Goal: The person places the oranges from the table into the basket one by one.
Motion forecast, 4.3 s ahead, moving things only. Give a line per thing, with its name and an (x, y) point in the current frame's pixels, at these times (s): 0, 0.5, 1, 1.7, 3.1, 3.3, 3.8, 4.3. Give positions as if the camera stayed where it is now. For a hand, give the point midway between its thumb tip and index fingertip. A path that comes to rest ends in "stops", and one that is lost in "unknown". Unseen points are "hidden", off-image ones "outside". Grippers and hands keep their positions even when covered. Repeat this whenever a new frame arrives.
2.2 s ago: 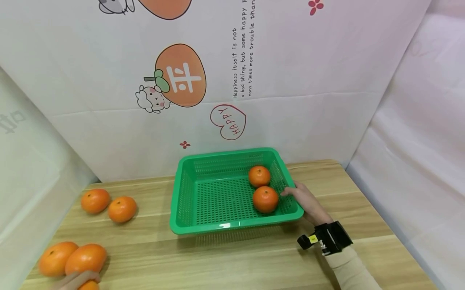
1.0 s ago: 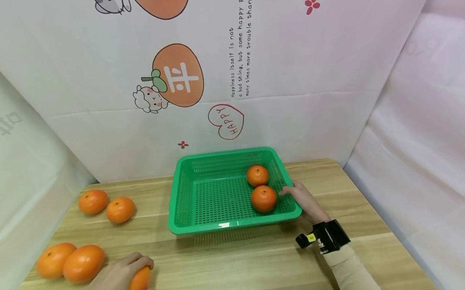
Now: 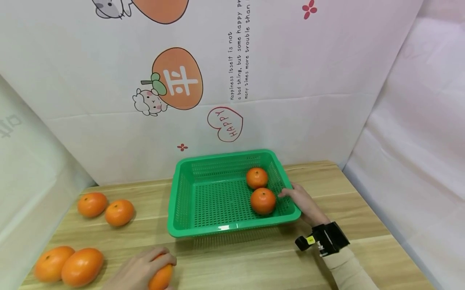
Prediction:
orange: (159, 275) (160, 262) (164, 253) (175, 234) (197, 208) (201, 204) (209, 197) (218, 190)
left hand: (182, 275) (185, 263) (188, 255) (199, 238) (216, 213) (220, 210) (227, 204) (235, 198)

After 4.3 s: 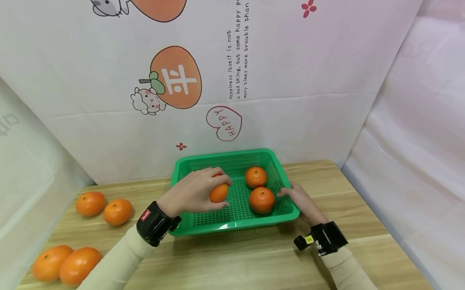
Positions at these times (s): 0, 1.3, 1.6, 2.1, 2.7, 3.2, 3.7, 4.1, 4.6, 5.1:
orange: (217, 189) (228, 179) (230, 180) (230, 179) (234, 180) stops
left hand: (233, 197) (243, 187) (245, 186) (245, 184) (249, 183) stops

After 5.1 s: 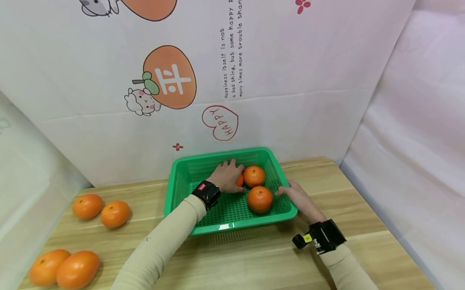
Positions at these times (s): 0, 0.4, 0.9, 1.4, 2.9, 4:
left hand: (249, 180) (250, 182) (248, 182) (248, 178) (247, 182) (231, 187)

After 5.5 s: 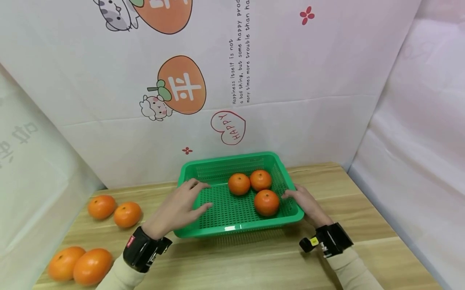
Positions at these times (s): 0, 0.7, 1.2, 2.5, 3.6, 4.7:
left hand: (215, 197) (205, 198) (198, 200) (175, 209) (115, 229) (111, 253)

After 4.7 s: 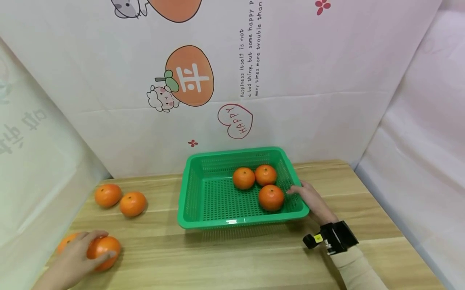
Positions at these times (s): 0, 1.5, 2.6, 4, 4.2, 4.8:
orange: (103, 253) (124, 246) (129, 240) (140, 227) (142, 226) (150, 222)
left hand: (117, 242) (145, 246) (148, 239) (159, 226) (160, 225) (168, 221)

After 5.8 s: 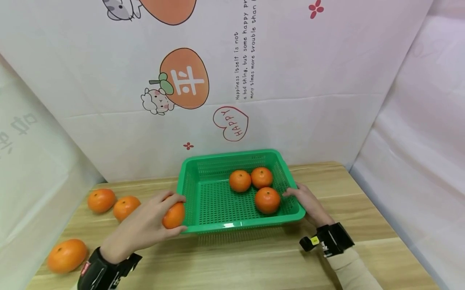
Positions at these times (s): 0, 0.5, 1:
orange: (171, 215) (183, 213) (195, 208)
left hand: (191, 216) (202, 217) (214, 213)

